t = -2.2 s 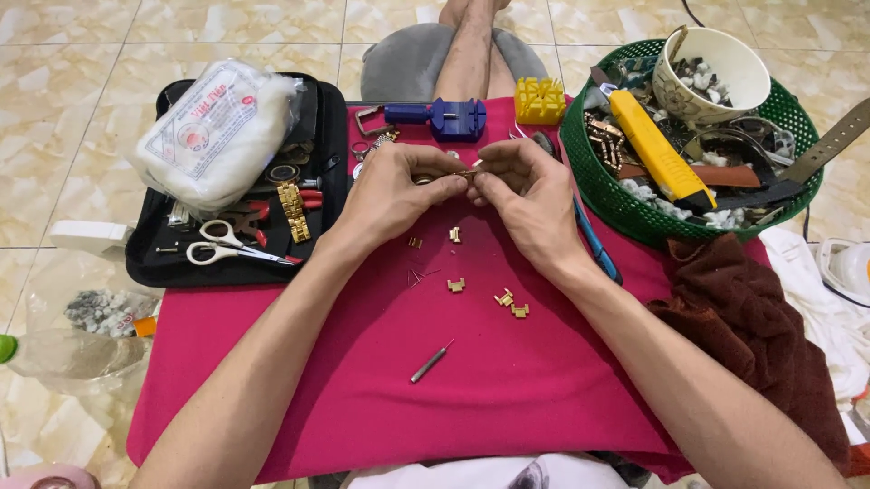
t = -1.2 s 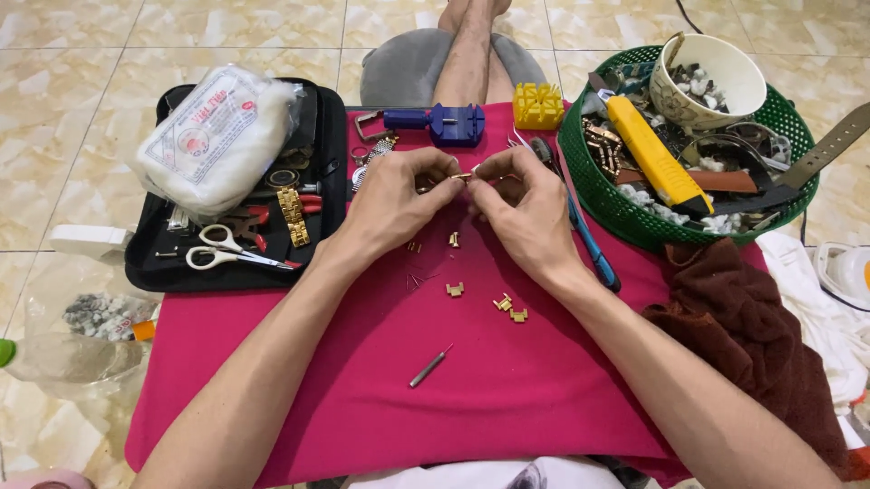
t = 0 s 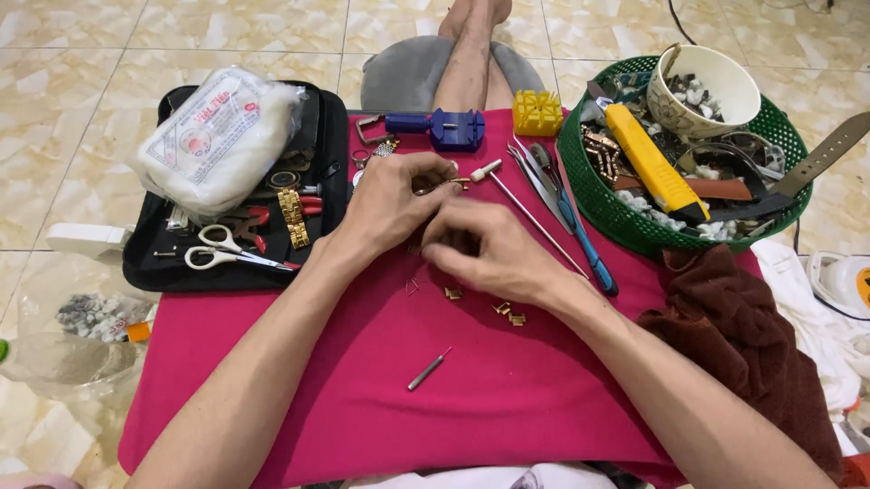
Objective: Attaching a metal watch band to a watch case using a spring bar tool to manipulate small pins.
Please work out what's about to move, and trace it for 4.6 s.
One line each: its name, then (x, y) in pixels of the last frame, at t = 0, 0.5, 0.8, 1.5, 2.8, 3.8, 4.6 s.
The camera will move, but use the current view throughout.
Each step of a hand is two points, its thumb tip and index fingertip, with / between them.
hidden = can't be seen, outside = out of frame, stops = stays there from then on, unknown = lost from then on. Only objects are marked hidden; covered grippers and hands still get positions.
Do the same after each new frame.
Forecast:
left hand: (453, 187)/(457, 177) (465, 192)/(462, 182) (462, 194)/(462, 184) (467, 196)/(463, 186) (469, 193)/(460, 187) (467, 189)/(459, 179) (458, 191)/(461, 180)
right hand: (428, 252)/(422, 247) (466, 197)/(470, 184) (474, 184)/(472, 170) (479, 181)/(474, 168) (484, 185)/(479, 173) (481, 185)/(473, 170) (480, 180)/(476, 166)

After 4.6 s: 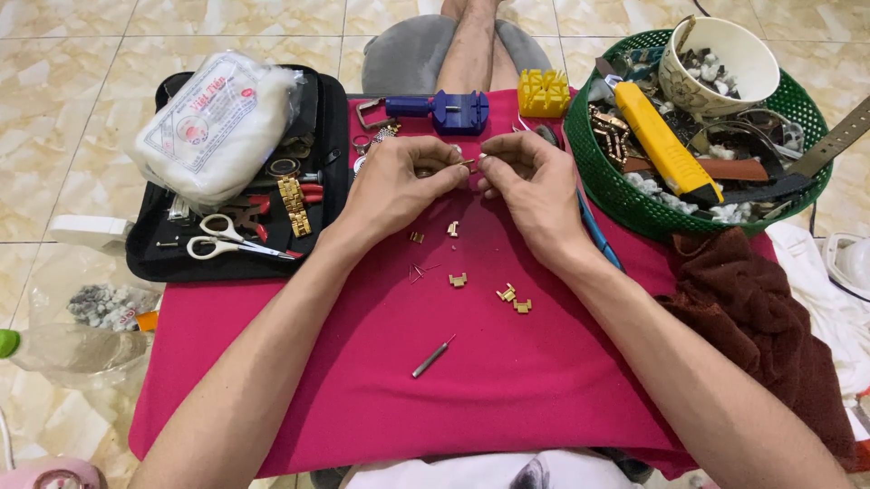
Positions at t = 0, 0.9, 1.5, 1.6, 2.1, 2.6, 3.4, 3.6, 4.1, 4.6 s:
gold wristwatch: (432, 170) (445, 170) (445, 170) (445, 171) (434, 170) (437, 174) (435, 196) (433, 192) (423, 198) (427, 165)
gold band link: (466, 162) (465, 171) (465, 170) (466, 169) hidden hidden hidden hidden hidden (457, 214)
left hand: (462, 175)/(465, 164) (453, 164)/(475, 160) (450, 163)/(471, 156) (457, 166)/(475, 156) (455, 169)/(468, 163) (458, 172)/(465, 169) (461, 190)/(461, 190) (466, 201)/(466, 198) (431, 175)/(455, 192) (424, 168)/(445, 166)
right hand: (484, 163)/(480, 149) (478, 169)/(475, 154) (479, 169)/(474, 154) (480, 169)/(475, 154) (481, 167)/(478, 153) (481, 170)/(470, 158) (483, 186)/(465, 177) (481, 190)/(461, 181) (478, 201)/(452, 198) (480, 194)/(454, 186)

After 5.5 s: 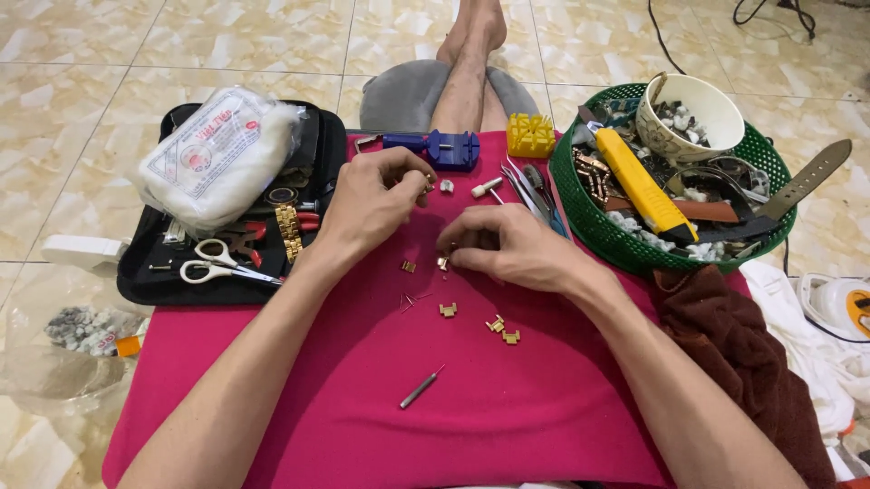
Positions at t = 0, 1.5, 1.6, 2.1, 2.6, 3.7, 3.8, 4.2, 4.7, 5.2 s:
gold wristwatch: (419, 186) (420, 207) (421, 206) (435, 203) stops
gold band link: (443, 261) (446, 247) (450, 238) (469, 195) (463, 195) (461, 202) (461, 203) stops
left hand: (412, 179)/(436, 177) (437, 218)/(454, 193) (440, 221)/(456, 192) (464, 209)/(467, 189) (457, 203)/(464, 188) (461, 206)/(457, 203) (462, 211)/(456, 202) (459, 214)/(456, 206) (451, 211)/(453, 204) (452, 213)/(451, 210)
right hand: (454, 257)/(439, 247) (450, 238)/(439, 238) (463, 211)/(450, 209) (481, 193)/(466, 188) (471, 198)/(460, 190) (480, 196)/(473, 186) (483, 197)/(472, 185) (480, 200)/(473, 189) (478, 203)/(466, 191) (471, 205)/(459, 192)

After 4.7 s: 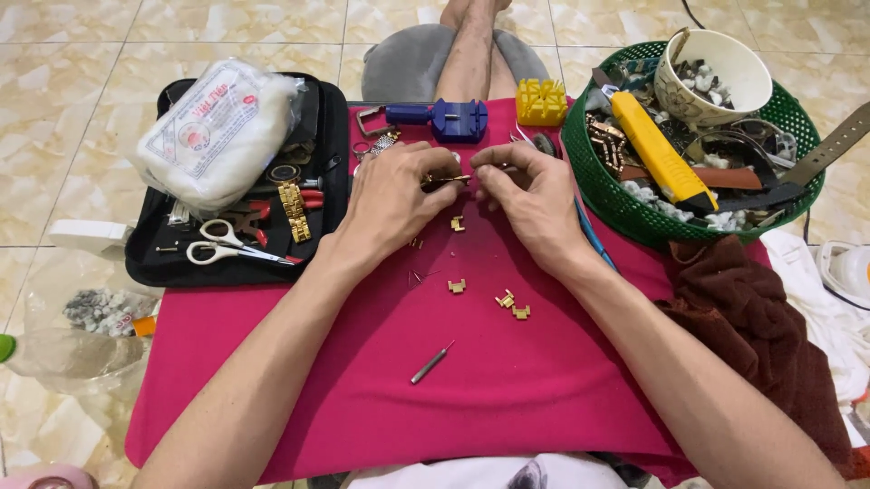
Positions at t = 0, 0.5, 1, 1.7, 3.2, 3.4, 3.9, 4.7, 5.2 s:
small watchmaker's hammer: hidden hidden hidden hidden (500, 165) (505, 166) (479, 163) (471, 163) (469, 166)
right hand: (485, 174)/(472, 162) (477, 176)/(465, 163) (475, 178)/(463, 165) (474, 179)/(459, 162) (503, 169)/(498, 161) (509, 179)/(524, 167) (492, 176)/(493, 177) (486, 170)/(483, 174) (483, 174)/(481, 180)

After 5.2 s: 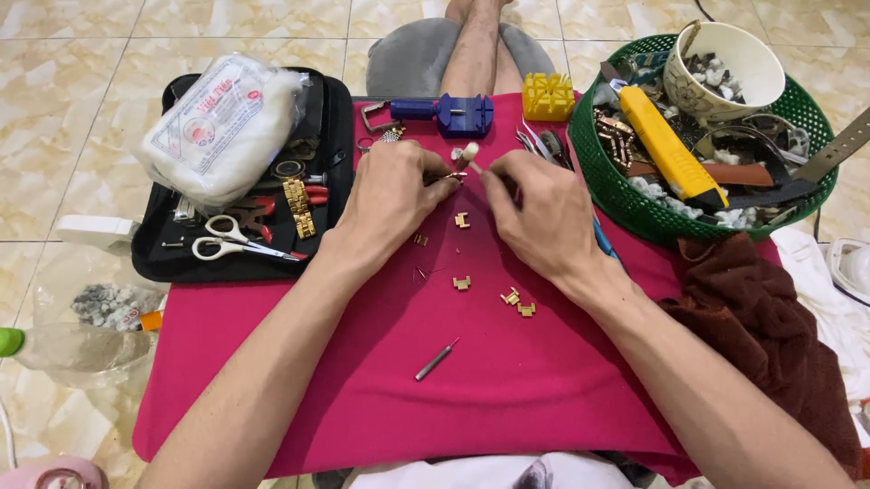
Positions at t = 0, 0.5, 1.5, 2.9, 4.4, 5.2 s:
small watchmaker's hammer: (474, 162) (474, 155) (473, 157) (490, 149) (479, 155) (472, 168)

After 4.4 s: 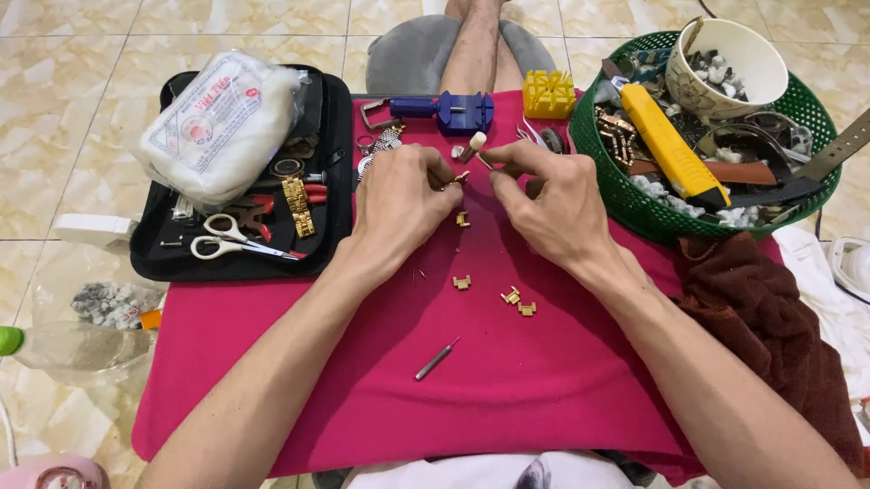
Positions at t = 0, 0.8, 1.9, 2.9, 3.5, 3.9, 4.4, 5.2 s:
gold wristwatch: (450, 182) (448, 184) (451, 183) (441, 166) (442, 165) (448, 157) (447, 148) (444, 137)
small watchmaker's hammer: (480, 153) (473, 166) (477, 149) (501, 158) (499, 147) (499, 147) (499, 147) hidden
left hand: (454, 189)/(453, 184) (455, 191)/(452, 185) (457, 191)/(453, 188) (449, 144)/(457, 138) (451, 137)/(452, 133) (439, 138)/(425, 107) (437, 138)/(419, 100) (412, 113)/(412, 109)
right hand: (498, 173)/(482, 157) (497, 181)/(480, 174) (498, 175)/(479, 163) (505, 171)/(494, 159) (466, 197)/(456, 160) (473, 182)/(460, 171) (471, 192)/(465, 167) (488, 176)/(478, 166)

